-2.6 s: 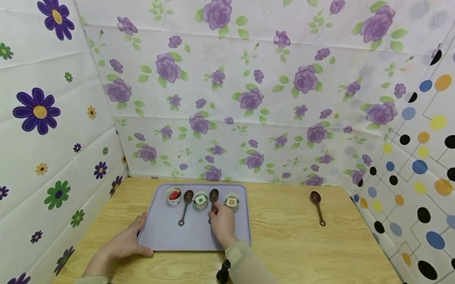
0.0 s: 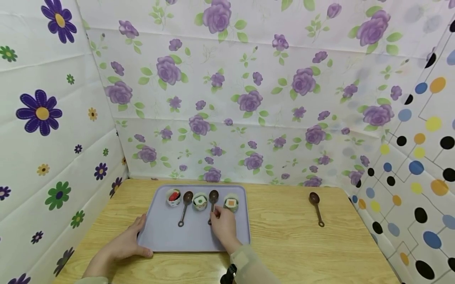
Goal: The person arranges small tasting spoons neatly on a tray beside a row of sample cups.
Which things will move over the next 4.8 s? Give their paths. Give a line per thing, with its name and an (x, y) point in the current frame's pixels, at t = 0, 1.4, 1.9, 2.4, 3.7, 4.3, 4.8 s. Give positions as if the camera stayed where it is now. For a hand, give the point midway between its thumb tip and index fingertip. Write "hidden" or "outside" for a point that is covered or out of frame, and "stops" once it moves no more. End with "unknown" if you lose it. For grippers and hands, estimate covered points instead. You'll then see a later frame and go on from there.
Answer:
right hand: (210, 208) (222, 208) (246, 204) (268, 201) (297, 202) (313, 203) (318, 205)

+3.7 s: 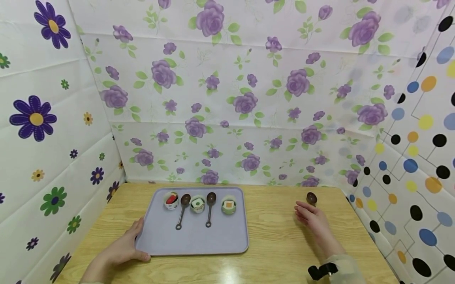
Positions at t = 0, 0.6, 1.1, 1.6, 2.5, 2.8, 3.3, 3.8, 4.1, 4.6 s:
right hand: (294, 202) (310, 203) (315, 205) (312, 206) stops

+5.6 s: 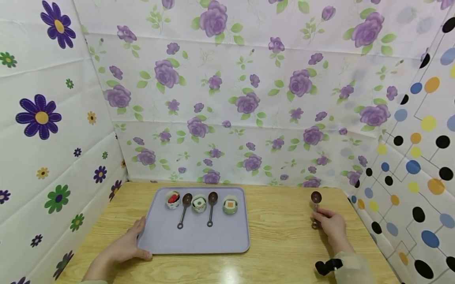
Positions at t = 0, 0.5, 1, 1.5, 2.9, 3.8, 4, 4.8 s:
brown tasting spoon: (316, 208) (304, 207) (294, 207) (286, 207) (252, 210) (246, 209) stops
right hand: (310, 209) (299, 208) (289, 209) (281, 209) (248, 213) (242, 213) (241, 212) (240, 209)

